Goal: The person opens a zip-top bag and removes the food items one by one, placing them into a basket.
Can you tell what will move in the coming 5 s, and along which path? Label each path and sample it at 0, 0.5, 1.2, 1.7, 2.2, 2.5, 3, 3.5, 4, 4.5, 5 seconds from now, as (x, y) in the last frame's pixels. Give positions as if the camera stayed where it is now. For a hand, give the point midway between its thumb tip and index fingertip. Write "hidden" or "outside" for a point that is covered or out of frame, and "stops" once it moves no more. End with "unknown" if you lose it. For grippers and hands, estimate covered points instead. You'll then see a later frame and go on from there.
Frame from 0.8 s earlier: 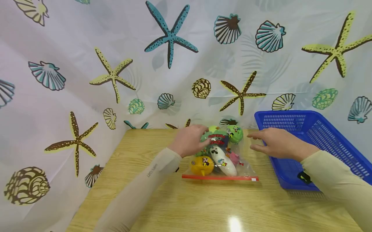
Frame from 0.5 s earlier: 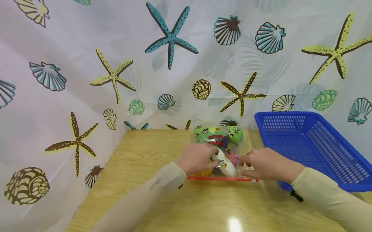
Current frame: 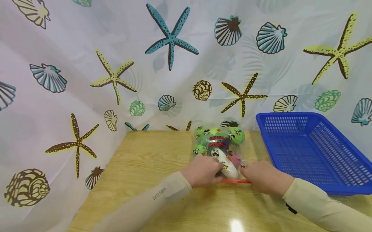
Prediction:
clear zip-top bag with red zipper: (221, 154) (218, 152) (218, 146) (220, 149) (220, 148) (221, 149) (222, 152) (221, 150) stops
white radish with green leaves: (226, 164) (223, 158) (220, 145) (223, 138) (228, 137) stops
yellow toy pumpkin: (199, 165) (195, 160) (191, 140) (203, 134) (200, 135) (198, 135) (195, 135) (192, 134) (199, 137) (198, 135) (200, 134)
red toy fruit: (234, 160) (233, 158) (235, 155) (231, 155) (234, 152) stops
left hand: (218, 172) (218, 172) (206, 150) (207, 124) (214, 119) (218, 119) (249, 120) (232, 121) (203, 121) (186, 120) (185, 118)
right hand: (248, 177) (245, 168) (240, 150) (242, 128) (249, 122) (251, 124) (248, 124) (248, 125) (249, 123) (252, 123) (254, 123)

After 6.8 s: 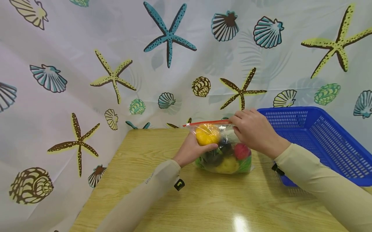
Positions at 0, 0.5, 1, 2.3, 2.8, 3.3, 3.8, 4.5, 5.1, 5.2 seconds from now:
white radish with green leaves: (231, 136) (231, 136) (231, 136) (233, 138) (232, 137) (232, 129) (246, 113) (304, 96) (306, 136) (306, 138)
left hand: (214, 135) (213, 137) (208, 139) (216, 145) (215, 145) (218, 145) stops
right hand: (231, 124) (230, 124) (228, 123) (232, 138) (232, 138) (230, 127) (248, 108) (311, 91) (308, 134) (308, 136)

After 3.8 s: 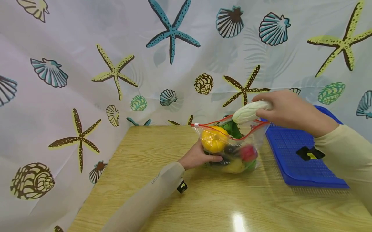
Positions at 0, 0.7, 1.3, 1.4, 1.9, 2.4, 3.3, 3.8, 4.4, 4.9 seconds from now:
white radish with green leaves: (252, 111) (309, 95) (311, 135) (311, 138) (320, 158) stops
yellow toy pumpkin: (214, 139) (214, 139) (214, 139) (214, 139) (214, 139) (214, 139) (217, 140) (220, 136) (240, 115) (287, 102)
right hand: (253, 106) (316, 90) (311, 133) (311, 136) (285, 120) (234, 126) (218, 135) (218, 132) (234, 113) (279, 99)

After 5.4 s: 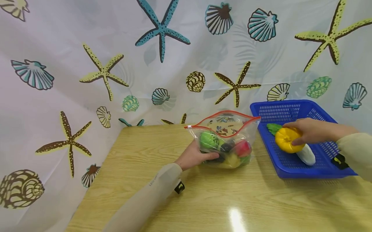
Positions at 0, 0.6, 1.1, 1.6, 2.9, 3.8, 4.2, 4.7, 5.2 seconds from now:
yellow toy pumpkin: (289, 139) (288, 148) stops
dark toy eggplant: (227, 146) (227, 146) (227, 146) (227, 146) (229, 133) (268, 97) (284, 95) (278, 124) (272, 140)
right hand: (281, 134) (277, 134) (241, 117) unknown

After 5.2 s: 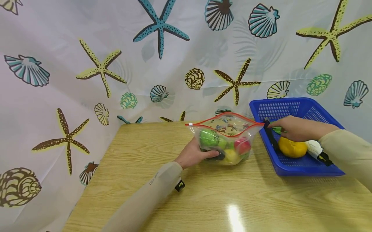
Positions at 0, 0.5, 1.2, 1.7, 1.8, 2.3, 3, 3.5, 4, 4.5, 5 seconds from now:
red toy fruit: (242, 146) (242, 146) (242, 146) (240, 146) (240, 145) (232, 133) (285, 123) (291, 156) (316, 162) stops
left hand: (216, 141) (216, 141) (214, 139) (213, 143) (214, 144) (217, 146) stops
right hand: (269, 130) (237, 118) (230, 140) (234, 141) (234, 141) (227, 132) (276, 121) (283, 145) (259, 130) (224, 136) (214, 137)

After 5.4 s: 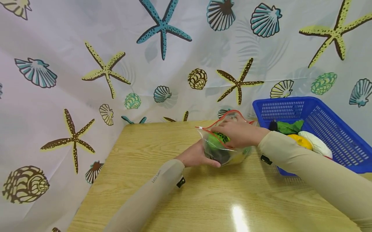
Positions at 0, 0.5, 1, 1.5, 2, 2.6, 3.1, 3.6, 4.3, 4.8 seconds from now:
bumpy green toy fruit: (217, 139) (223, 134) (244, 120) (282, 122) (293, 149) (294, 158) hidden hidden hidden hidden
right hand: (217, 137) (222, 132) (244, 118) (278, 120) (287, 143) (262, 129) (228, 133) (226, 148) (225, 154) (222, 157)

